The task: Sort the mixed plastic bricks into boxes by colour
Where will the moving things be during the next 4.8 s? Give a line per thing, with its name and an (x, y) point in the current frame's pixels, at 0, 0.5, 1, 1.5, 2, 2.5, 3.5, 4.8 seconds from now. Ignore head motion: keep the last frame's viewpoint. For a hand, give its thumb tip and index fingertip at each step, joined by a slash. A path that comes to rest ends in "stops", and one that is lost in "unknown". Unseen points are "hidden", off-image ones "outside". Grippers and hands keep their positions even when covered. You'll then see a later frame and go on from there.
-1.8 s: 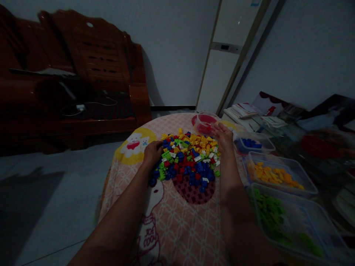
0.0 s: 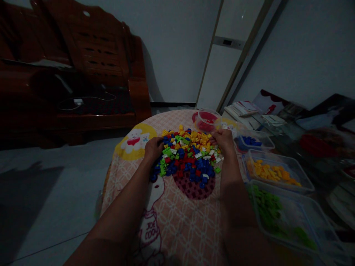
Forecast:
right hand: (211, 135)/(210, 136) (209, 174)/(216, 161) (201, 170)/(207, 155) (211, 141)/(210, 133) (224, 161)/(224, 161) (224, 144)/(224, 145) (211, 156)/(213, 155) (228, 139)/(229, 134)

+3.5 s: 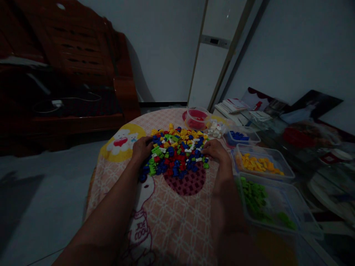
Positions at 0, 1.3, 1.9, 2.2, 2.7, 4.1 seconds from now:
right hand: (202, 153)/(204, 152) (218, 135)/(218, 130) (200, 145)/(197, 141) (201, 144)/(201, 141) (227, 133)/(232, 132) (206, 143)/(203, 141)

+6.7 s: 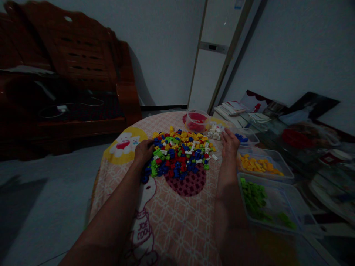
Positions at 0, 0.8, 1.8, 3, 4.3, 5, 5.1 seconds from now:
left hand: (153, 146)/(154, 141) (153, 146)/(154, 141) (153, 146)/(154, 141) (153, 146)/(154, 141) (152, 144)/(154, 142) (158, 139)/(159, 134) (161, 139)/(163, 135)
right hand: (223, 133)/(224, 128) (197, 156)/(197, 156) (200, 160)/(200, 158) (223, 135)/(227, 136) (212, 163)/(209, 172) (213, 172)/(210, 172) (213, 172)/(210, 172)

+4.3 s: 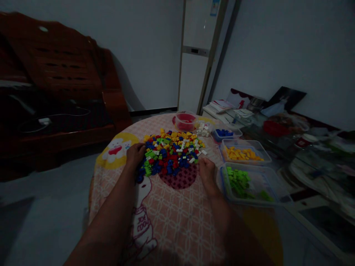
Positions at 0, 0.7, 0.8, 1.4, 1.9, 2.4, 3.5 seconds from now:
left hand: (144, 147)/(145, 145) (148, 141)/(149, 137) (151, 141)/(153, 137) (176, 155)/(179, 150) (179, 156)/(184, 153) (186, 153)/(190, 152) (193, 154)/(195, 151)
right hand: (200, 158)/(199, 166) (203, 165)/(200, 166) (203, 165)/(200, 166) unknown

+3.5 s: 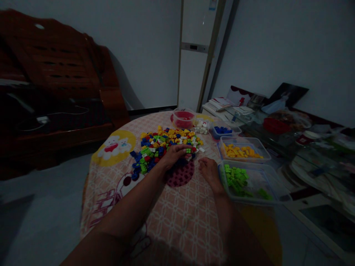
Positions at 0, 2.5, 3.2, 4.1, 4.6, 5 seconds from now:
left hand: (190, 151)/(192, 148) (242, 155)/(248, 157) (186, 137)/(190, 133) (183, 139)/(186, 138) (186, 140)/(187, 139) (186, 134)/(191, 129)
right hand: (200, 162)/(197, 163) (198, 166)/(195, 165) (205, 167)/(203, 163) (205, 170)/(202, 166) stops

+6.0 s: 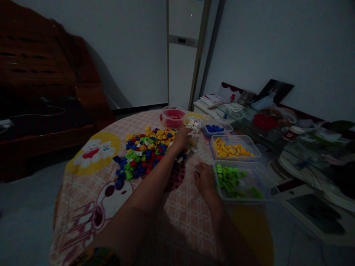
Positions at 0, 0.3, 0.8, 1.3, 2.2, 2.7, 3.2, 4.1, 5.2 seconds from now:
left hand: (190, 136)/(192, 131) (181, 140)/(181, 139) (179, 140)/(182, 137) (180, 144)/(182, 143) (181, 140)/(185, 137) (212, 150)/(223, 149) (175, 137)/(179, 135) (197, 143)/(200, 141) (176, 143)/(178, 142)

